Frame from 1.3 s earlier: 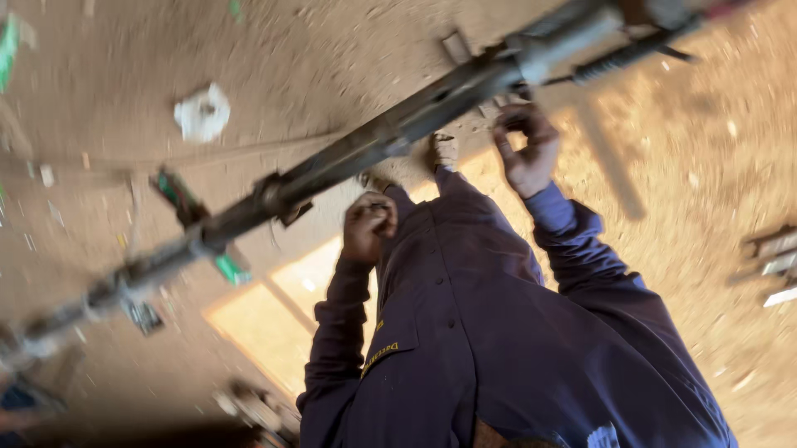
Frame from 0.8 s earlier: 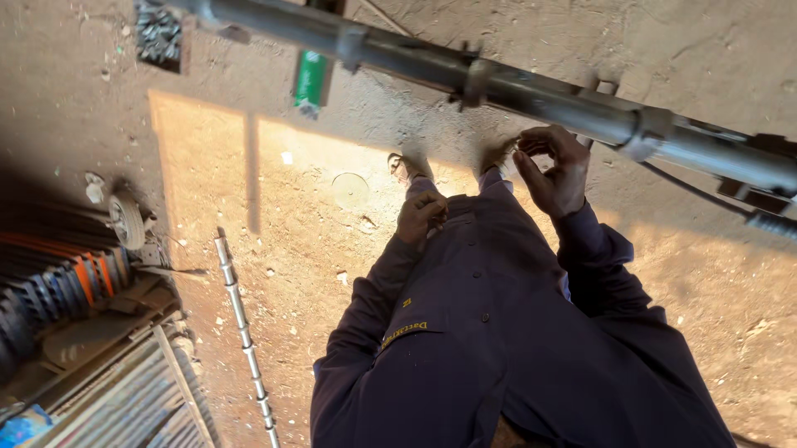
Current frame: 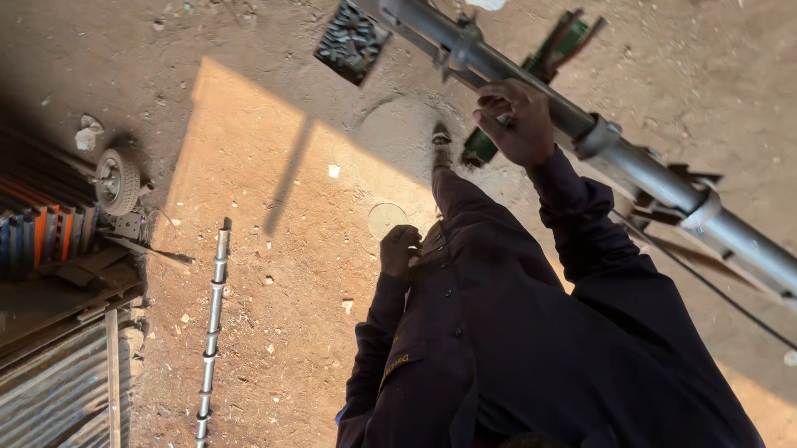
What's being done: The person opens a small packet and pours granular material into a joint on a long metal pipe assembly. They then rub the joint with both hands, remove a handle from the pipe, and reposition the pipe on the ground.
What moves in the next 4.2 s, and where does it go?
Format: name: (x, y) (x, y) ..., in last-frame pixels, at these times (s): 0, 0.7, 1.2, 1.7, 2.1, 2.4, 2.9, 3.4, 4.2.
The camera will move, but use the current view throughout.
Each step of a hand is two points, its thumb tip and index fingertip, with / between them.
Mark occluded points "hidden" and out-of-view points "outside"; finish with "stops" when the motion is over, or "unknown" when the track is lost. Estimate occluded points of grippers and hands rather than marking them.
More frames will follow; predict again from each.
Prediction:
long metal pipe with collars: (585, 128) (585, 128) outside outside outside outside outside (373, 2) outside
left hand: (413, 229)/(418, 231) (317, 171)/(323, 177) (199, 109)/(204, 109) outside outside outside outside outside outside
right hand: (478, 115)/(482, 94) outside outside outside outside outside outside outside outside

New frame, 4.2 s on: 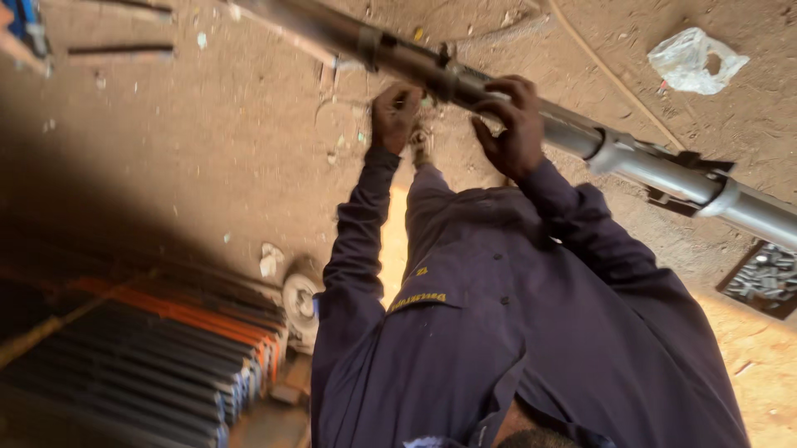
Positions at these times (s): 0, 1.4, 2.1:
long metal pipe with collars: (673, 177) (647, 172) (658, 176)
left hand: (422, 77)/(423, 83) (398, 52)/(398, 35) (380, 42)/(385, 30)
right hand: (473, 118)/(481, 111) (396, 59)/(402, 47) (374, 60)/(374, 39)

